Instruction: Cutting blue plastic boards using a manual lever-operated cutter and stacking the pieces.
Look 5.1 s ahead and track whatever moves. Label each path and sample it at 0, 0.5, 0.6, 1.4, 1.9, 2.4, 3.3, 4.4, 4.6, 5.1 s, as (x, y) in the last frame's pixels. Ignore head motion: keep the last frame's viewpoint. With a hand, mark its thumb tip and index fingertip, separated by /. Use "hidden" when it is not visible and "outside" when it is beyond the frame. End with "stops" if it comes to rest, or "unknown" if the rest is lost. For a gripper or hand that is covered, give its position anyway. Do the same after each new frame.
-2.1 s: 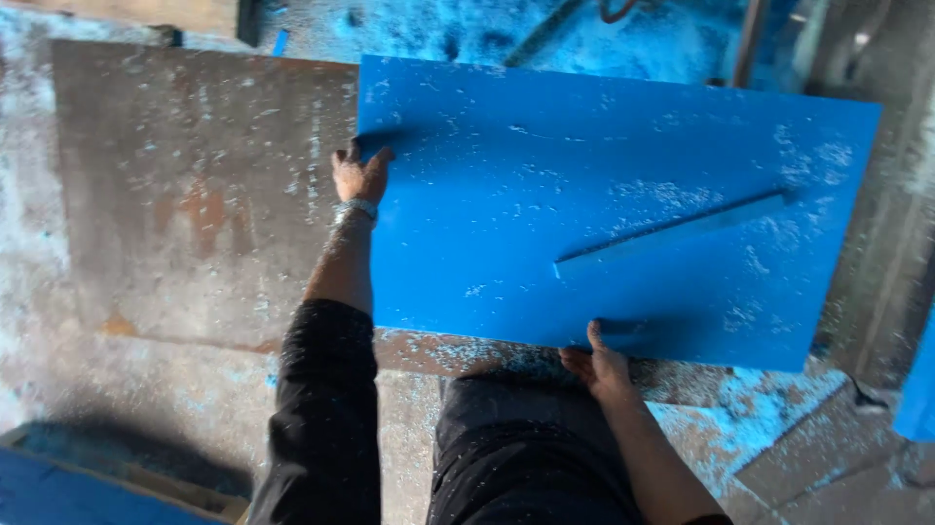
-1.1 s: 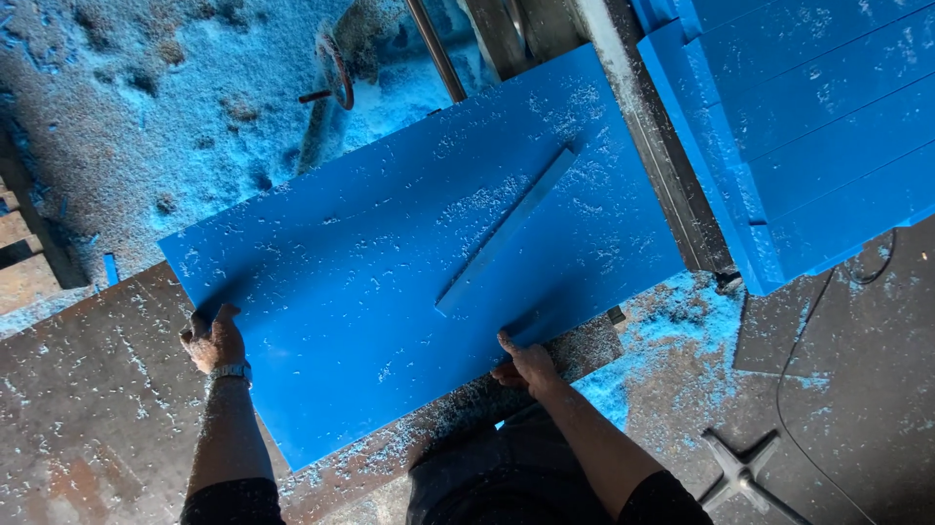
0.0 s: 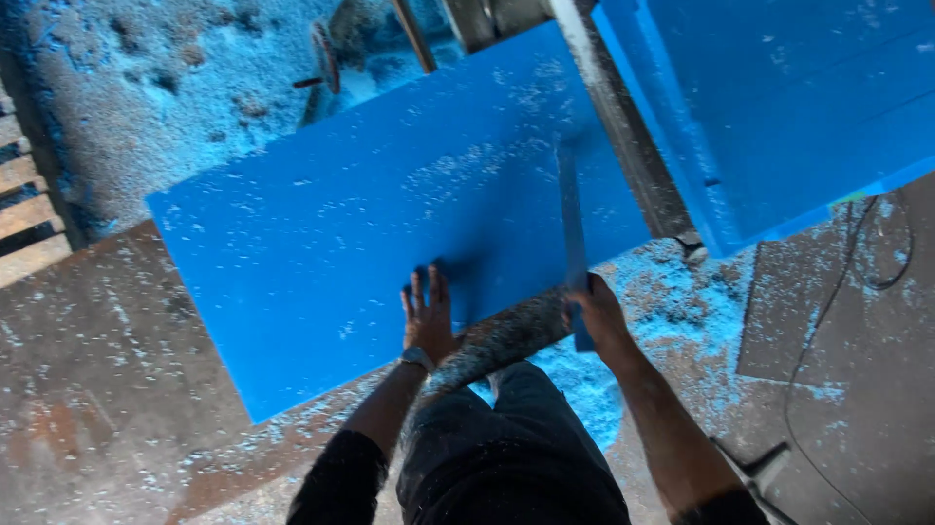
large blue plastic board: (402, 222) (396, 230) (398, 228) (400, 226) (390, 232) (390, 234) (377, 219) (379, 209) (381, 212) (384, 217)
thin blue push stick: (574, 245) (690, 352) (693, 360) (687, 355) (683, 346) (680, 344) (682, 331) (680, 319) (681, 319) (684, 312)
rusty metal sliding table: (124, 372) (124, 372) (124, 372) (148, 396) (139, 408) (138, 411) (156, 402) (168, 399) (175, 400) (178, 412)
left hand: (464, 335)/(444, 278) (461, 331)/(428, 280) (461, 333)/(425, 281) (461, 337)/(427, 282) (458, 331)/(423, 281) (457, 329)/(422, 279) (456, 325)/(419, 268) (454, 317)/(417, 257) stops
right hand: (567, 289)/(572, 278) (716, 428)/(719, 420) (721, 435)/(727, 434) (718, 430)/(724, 433) (712, 423)/(724, 425) (710, 421)/(720, 424) (713, 404)/(725, 410) (712, 396)/(725, 402) (710, 389)/(725, 398) (716, 384)/(730, 395)

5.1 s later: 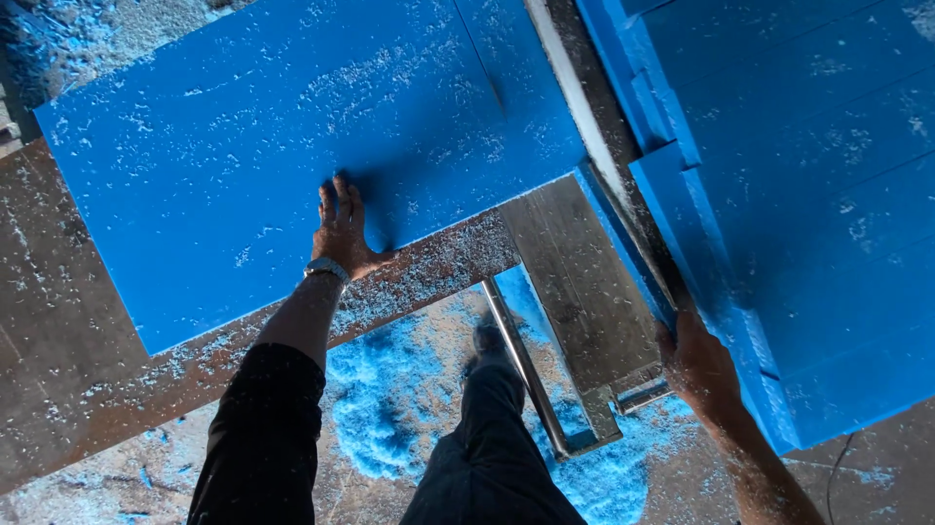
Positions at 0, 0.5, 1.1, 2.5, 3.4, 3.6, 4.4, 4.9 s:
large blue plastic board: (314, 139) (311, 136) (280, 132) (248, 100) (243, 103) (249, 114) (288, 170) (331, 174)
thin blue push stick: (625, 248) (624, 255) (622, 252) (401, 156) stops
cut blue plastic strip: hidden hidden hidden outside outside (381, 68) (379, 252) (392, 216)
rusty metal sliding table: (58, 314) (65, 313) (47, 315) outside outside outside outside (17, 352)
left hand: (395, 258)/(352, 189) (396, 257)/(352, 187) (392, 253)/(349, 184) (349, 184)/(276, 139) (347, 188)/(273, 144) (353, 201)/(284, 154) (378, 256)/(331, 211) (328, 222)/(321, 218)
right hand: (658, 328)/(674, 342) (651, 338)/(670, 346) (646, 332)/(665, 337) (453, 42)/outside outside (366, 110)/(400, 48) (381, 281)/(403, 212) (375, 240)/(400, 188)

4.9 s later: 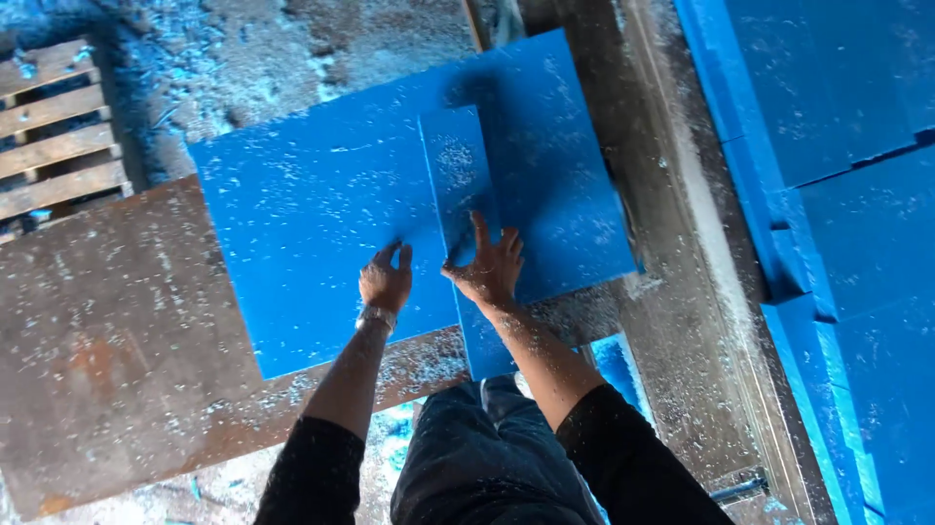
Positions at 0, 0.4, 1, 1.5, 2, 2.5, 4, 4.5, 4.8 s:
large blue plastic board: (412, 204) (393, 207) (409, 225) (396, 203) (398, 209) (386, 209) (392, 254) (398, 234) (418, 214)
cut blue plastic strip: (470, 241) (431, 243) (431, 243) (431, 243) (430, 240) (621, 222) outside outside hidden
rusty metal sliding table: (153, 335) (120, 318) (126, 309) (139, 316) (156, 320) (169, 264) (164, 311) stops
left hand: (406, 246)/(399, 242) (363, 146)/(345, 127) (391, 126)/(369, 105) (374, 146)/(360, 110) (399, 287)/(373, 260) (409, 302)/(374, 273) (447, 321)/(399, 317) (463, 306)/(416, 295) (407, 291)/(376, 273)
right hand: (450, 263)/(475, 217) (523, 306)/(534, 333) (528, 325)/(533, 327) (488, 319)/(506, 324) (451, 303)/(468, 323) (641, 318)/(635, 349) (915, 170)/outside outside (691, 235)/(694, 205)

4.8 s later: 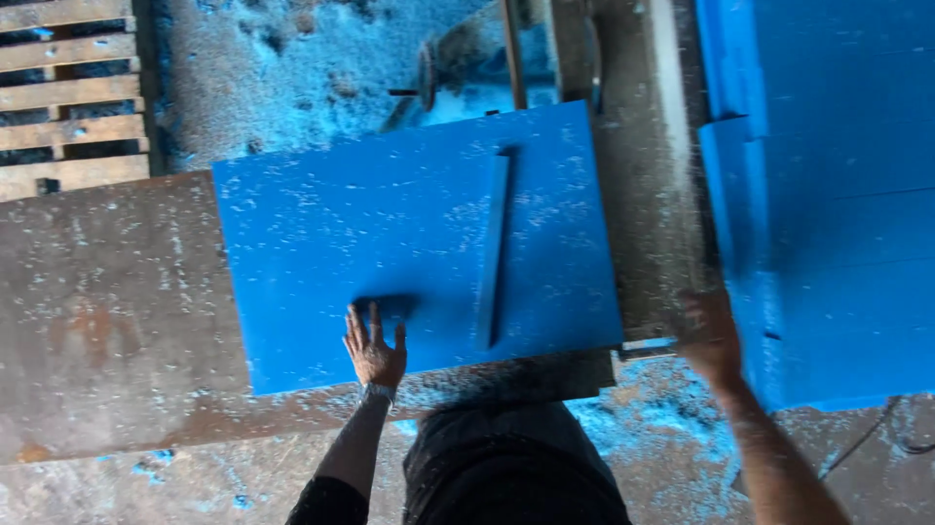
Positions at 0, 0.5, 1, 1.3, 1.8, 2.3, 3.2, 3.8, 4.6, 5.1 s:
large blue plastic board: (421, 248) (389, 230) (404, 227) (395, 220) (381, 209) (459, 238) (435, 246) (440, 231) (464, 215) (430, 207)
thin blue push stick: (492, 251) (492, 251) (492, 251) (492, 251) (492, 251) (492, 251) (492, 251) (492, 251) (549, 223) (641, 376)
left hand: (400, 325)/(372, 303) (250, 249)/(193, 253) (266, 254)/(208, 252) (294, 264)/(247, 252) (368, 284)/(329, 262) (310, 269)/(287, 251) (276, 221)/(249, 226) (281, 220)/(247, 227) (470, 316)/(453, 269) (476, 322)/(460, 269)
right hand: (685, 323)/(693, 296) (554, 292)/(599, 279) (578, 285)/(606, 283) (568, 143)/(596, 116) (610, 366)/(624, 355) (605, 334)/(597, 366) (600, 334)/(587, 360) (609, 315)/(592, 341) (534, 298)/(542, 309) (653, 455)/(660, 460)

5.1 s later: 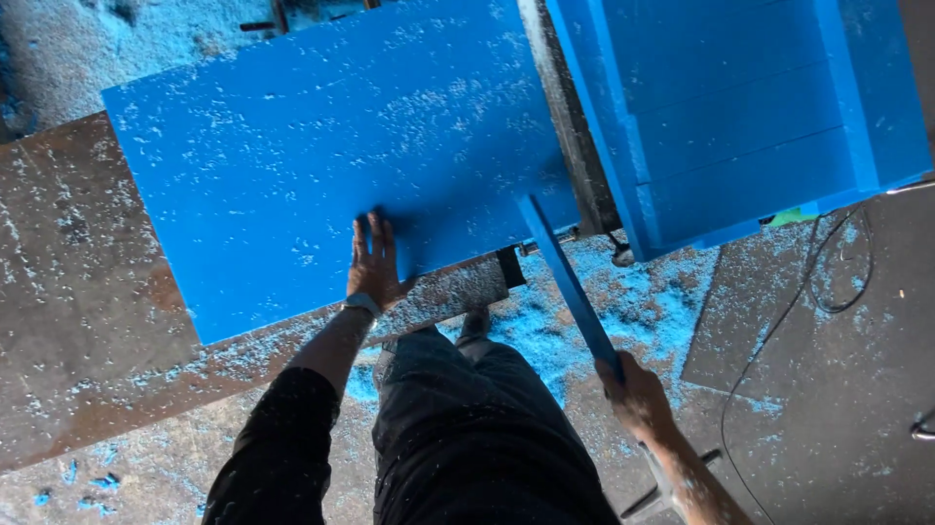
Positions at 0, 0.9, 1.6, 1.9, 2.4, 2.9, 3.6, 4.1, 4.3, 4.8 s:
large blue plastic board: (343, 160) (354, 166) (350, 167) (353, 167) (349, 164) (345, 158) (338, 154) (334, 150) (334, 149) (329, 143)
thin blue push stick: (573, 292) (616, 327) (606, 323) (607, 324) (605, 320) (604, 319) (610, 316) (608, 308) (612, 301) (619, 294)
rusty metal sliding table: (95, 277) (95, 277) (71, 295) (68, 294) (63, 291) (59, 289) (70, 285) (60, 288) stops
left hand: (414, 274)/(386, 221) (419, 276)/(384, 225) (412, 278)/(378, 227) (411, 277)/(378, 225) (410, 273)/(375, 222) (408, 273)/(373, 219) (406, 265)/(371, 211) (409, 262)/(370, 207) (410, 260)/(371, 204) (410, 259)/(370, 198)
right hand: (595, 364)/(603, 369) (630, 394)/(648, 407) (621, 390)/(638, 402) (619, 389)/(636, 401) (619, 389)/(635, 399) (618, 385)/(634, 397) (622, 377)/(639, 387) (627, 372)/(645, 382) (632, 368)/(651, 380) (632, 357)/(655, 368)

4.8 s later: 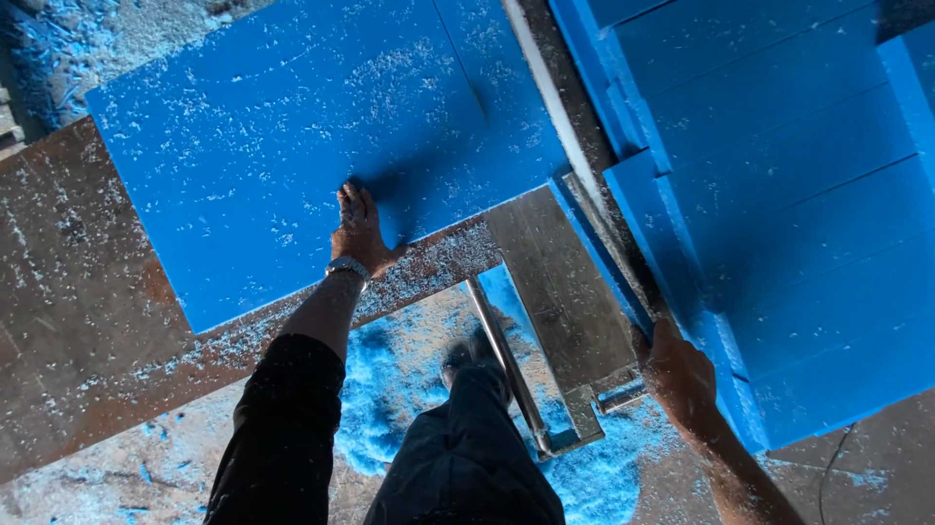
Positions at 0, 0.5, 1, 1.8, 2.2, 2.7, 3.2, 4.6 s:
large blue plastic board: (321, 139) (320, 125) (294, 137) (256, 60) (266, 86) (262, 63) (285, 100) (282, 100)
thin blue push stick: (602, 262) (599, 262) (584, 234) (381, 85) (311, 27) stops
cut blue plastic strip: hidden hidden (489, 59) outside outside outside (346, 38) (359, 102)
rusty metal sliding table: (80, 292) (77, 277) (59, 292) (26, 248) (26, 248) (26, 248) (22, 258) outside
left hand: (405, 251)/(363, 192) (401, 244)/(360, 184) (398, 250)/(357, 194) (348, 129)/(324, 108) (337, 127)/(289, 41) (331, 108)/(283, 28) (267, 2)/outside (288, 34)/outside
right hand: (630, 339)/(657, 351) (623, 346)/(645, 358) (610, 312)/(634, 327) (420, 187)/(429, 181) outside outside (338, 86)/(380, 37) (338, 155)/(383, 89)

